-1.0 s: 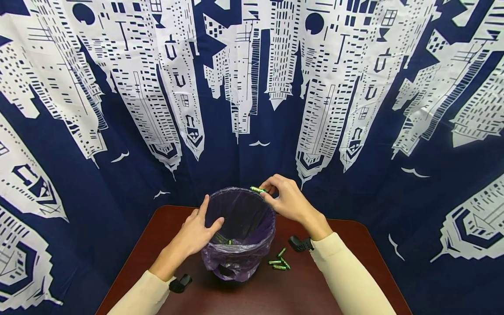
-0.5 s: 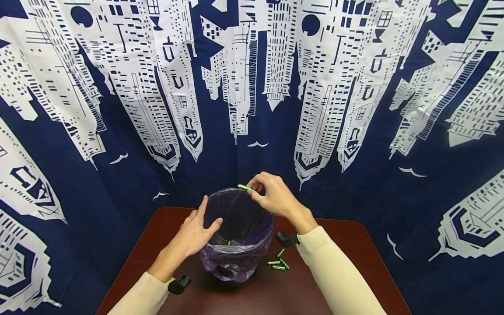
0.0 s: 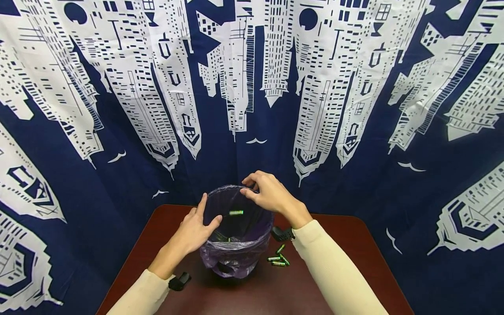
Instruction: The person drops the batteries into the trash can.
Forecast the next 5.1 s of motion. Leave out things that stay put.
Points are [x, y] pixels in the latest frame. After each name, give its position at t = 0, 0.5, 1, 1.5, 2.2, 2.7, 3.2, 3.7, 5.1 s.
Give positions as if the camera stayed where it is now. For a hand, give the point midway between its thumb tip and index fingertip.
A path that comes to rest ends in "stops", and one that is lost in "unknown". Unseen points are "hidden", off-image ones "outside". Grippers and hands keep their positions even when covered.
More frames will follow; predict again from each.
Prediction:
green battery: [284, 260] [284, 260] [284, 260] [284, 260] [284, 260] [284, 260] [284, 260] [285, 256] [297, 255]
right hand: [248, 188] [257, 194] [271, 200] [283, 209] [293, 230] [291, 246] [290, 256] [289, 259] [301, 258]

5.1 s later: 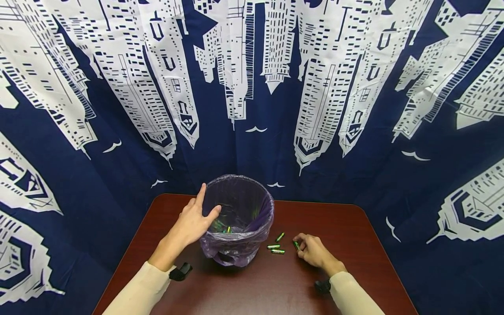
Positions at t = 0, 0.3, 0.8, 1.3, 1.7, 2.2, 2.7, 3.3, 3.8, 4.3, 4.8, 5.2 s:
green battery: [297, 246] [298, 247] [299, 249] [299, 246] [297, 239] [294, 225] [291, 212] [279, 196] [262, 184] [249, 175] [235, 170] [234, 210]
right hand: [301, 248] [302, 249] [302, 251] [302, 248] [300, 241] [298, 227] [295, 215] [283, 198] [267, 187] [253, 178] [240, 173] [238, 174]

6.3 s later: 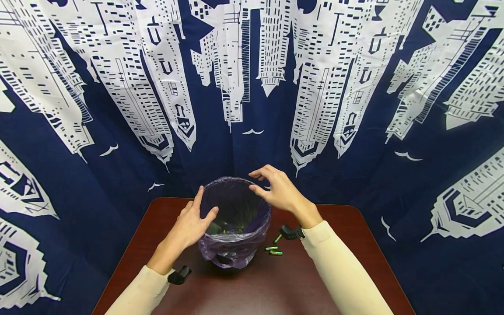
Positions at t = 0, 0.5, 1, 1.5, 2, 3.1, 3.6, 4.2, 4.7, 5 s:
right hand: [256, 182] [268, 185] [280, 193] [285, 211] [285, 229] [283, 241] [287, 242] [287, 241] [288, 237] [288, 233]

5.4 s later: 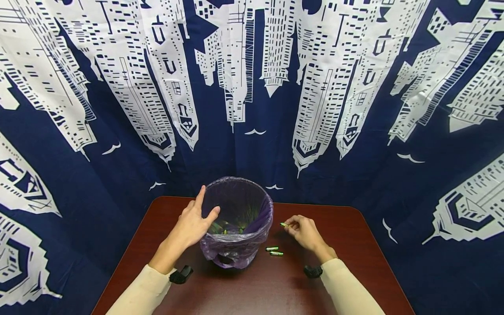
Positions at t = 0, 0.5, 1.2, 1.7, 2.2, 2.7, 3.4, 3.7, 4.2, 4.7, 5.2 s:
green battery: [284, 225] [285, 217] [287, 205] [284, 195] [276, 186] [264, 183] [244, 174] [241, 174] hidden hidden hidden
right hand: [291, 228] [292, 220] [293, 208] [290, 196] [279, 187] [267, 184] [247, 175] [244, 175] [246, 178] [254, 181] [264, 184]

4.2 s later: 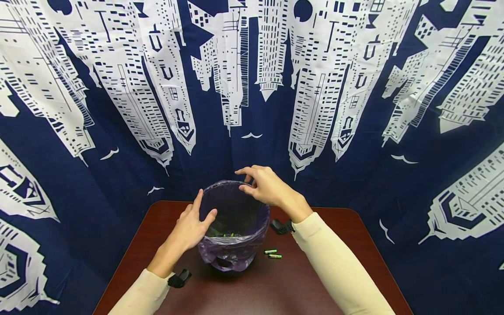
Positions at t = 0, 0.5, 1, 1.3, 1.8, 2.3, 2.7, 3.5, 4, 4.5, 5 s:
right hand: [243, 181] [250, 183] [261, 186] [268, 190] [276, 199] [283, 212] [285, 226] [281, 252] [280, 257] [276, 261] [277, 264]

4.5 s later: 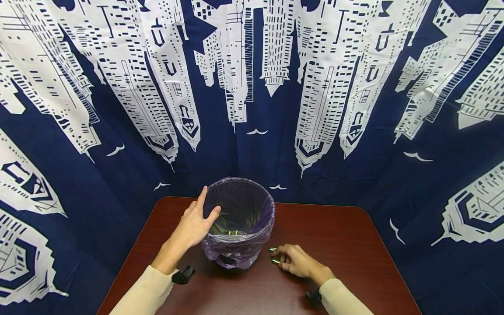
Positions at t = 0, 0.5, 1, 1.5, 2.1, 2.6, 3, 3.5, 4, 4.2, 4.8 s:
green battery: [277, 262] [278, 262] [279, 265] [278, 265] [277, 258] [276, 245] [275, 230] [279, 218] [277, 206] [273, 201] [264, 193]
right hand: [282, 260] [282, 263] [284, 265] [282, 266] [280, 261] [280, 246] [280, 233] [284, 220] [282, 207] [279, 203] [269, 195]

